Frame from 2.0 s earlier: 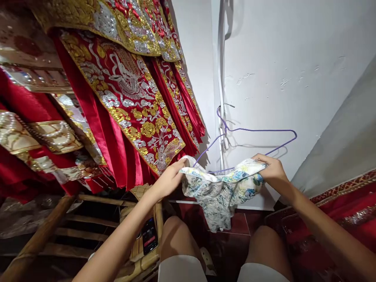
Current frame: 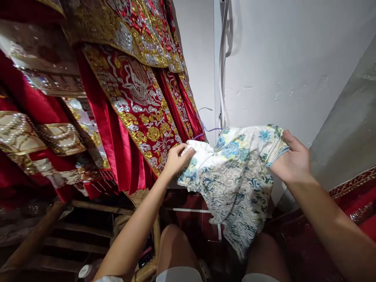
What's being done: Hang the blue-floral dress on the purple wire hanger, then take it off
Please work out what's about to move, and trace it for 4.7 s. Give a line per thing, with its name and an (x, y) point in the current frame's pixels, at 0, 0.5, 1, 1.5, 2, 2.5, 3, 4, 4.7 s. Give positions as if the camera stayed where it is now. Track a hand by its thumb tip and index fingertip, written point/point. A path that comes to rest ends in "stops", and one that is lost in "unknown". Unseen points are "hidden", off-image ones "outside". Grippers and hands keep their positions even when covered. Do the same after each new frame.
blue-floral dress: (234, 177) (172, 240) (224, 187) (218, 185) (216, 189) (215, 190) (226, 181) stops
purple wire hanger: (214, 139) (181, 204) (242, 144) (225, 149) stops
left hand: (194, 149)/(192, 154) (209, 156)/(213, 165) (195, 170)/(208, 171) (211, 208)/(206, 198) (213, 217)/(208, 205) (205, 212)/(201, 209) (227, 221)/(228, 228) (226, 159)/(228, 160) (222, 157)/(225, 160)
right hand: (283, 131)/(266, 133) (221, 200)/(214, 171) (264, 169)/(268, 145) (239, 193)/(234, 174) (223, 209)/(226, 225) (230, 213)/(234, 234) (226, 217)/(228, 228) (228, 161)/(228, 171) (224, 162)/(224, 173)

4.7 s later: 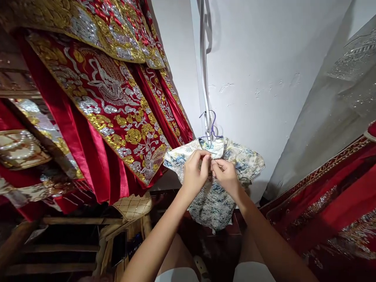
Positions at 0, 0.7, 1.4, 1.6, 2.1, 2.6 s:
blue-floral dress: (213, 180) (227, 186) (218, 220) (211, 224) (206, 203) (217, 187)
purple wire hanger: (212, 141) (212, 141) (212, 141) (212, 141) (212, 141) (229, 147)
left hand: (208, 156)/(211, 159) (182, 179)/(182, 178) (216, 185)/(218, 190) (204, 190)/(211, 187) (177, 208)/(175, 218) (187, 162)/(185, 175)
right hand: (211, 161)/(212, 172) (233, 202)/(236, 220) (223, 191)/(208, 195) (209, 214)/(199, 202) (217, 164)/(213, 162) (243, 170)/(245, 171)

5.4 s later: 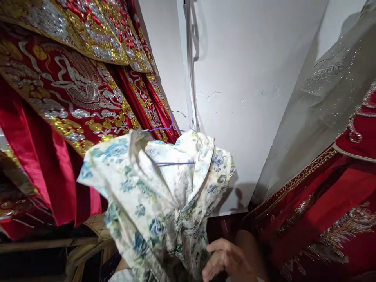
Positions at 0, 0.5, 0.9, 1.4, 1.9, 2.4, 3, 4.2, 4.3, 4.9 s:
blue-floral dress: hidden (193, 204) (196, 200) (193, 198) (206, 185) (204, 185) (190, 182) (218, 235) (217, 244) (196, 240)
right hand: (225, 256)/(204, 253) (217, 231)/(211, 233) (206, 220)/(205, 228) (203, 229)/(209, 245) (202, 208)/(202, 215) (202, 163)/(200, 167) (204, 185)/(207, 191) unknown

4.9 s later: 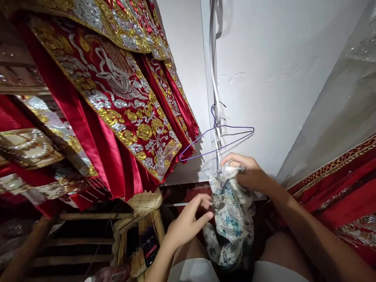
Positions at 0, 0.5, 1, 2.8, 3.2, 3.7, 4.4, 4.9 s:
blue-floral dress: (230, 215) (220, 193) (222, 196) (221, 182) (237, 163) (201, 235) (212, 167) (222, 178)
purple wire hanger: (217, 136) (217, 136) (234, 141) (217, 137) (212, 128) (190, 194) (217, 136) (226, 141)
left hand: (213, 215)/(213, 205) (199, 193)/(193, 206) (188, 173)/(192, 167) (179, 151)/(183, 151) (184, 149)/(186, 149) (195, 147)/(210, 159) (201, 185)/(200, 179) (229, 207)/(222, 196)
right hand: (233, 174)/(225, 167) (236, 151)/(227, 140) (255, 161)/(256, 163) unknown

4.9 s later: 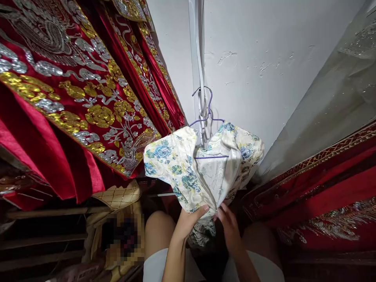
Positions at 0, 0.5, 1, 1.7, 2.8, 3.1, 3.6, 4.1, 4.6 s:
blue-floral dress: (203, 174) (199, 175) (205, 166) (209, 168) (208, 166) (205, 160) (216, 177) (213, 205) (213, 212)
left hand: (207, 205)/(202, 192) (210, 210)/(202, 193) (208, 209)/(202, 199) (214, 215)/(215, 223) (206, 149)/(209, 149) (162, 132)/(164, 132) (173, 174)/(173, 176) (219, 193)/(223, 198) (212, 220)/(213, 202)
right hand: (218, 205)/(216, 211) (215, 206)/(218, 226) (216, 203)/(213, 220) (217, 143)/(217, 139) (207, 148)/(206, 161) (206, 162)/(209, 176) (226, 191)/(223, 209) (229, 184)/(213, 194) (208, 183)/(210, 175)

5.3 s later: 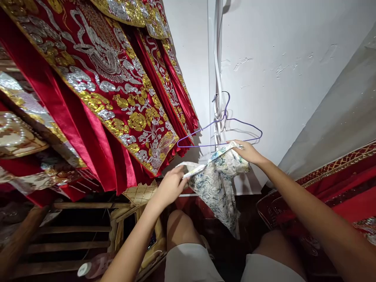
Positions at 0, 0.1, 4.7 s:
right hand: (232, 148)/(228, 144) (235, 148)/(231, 149) (228, 196)/(233, 208)

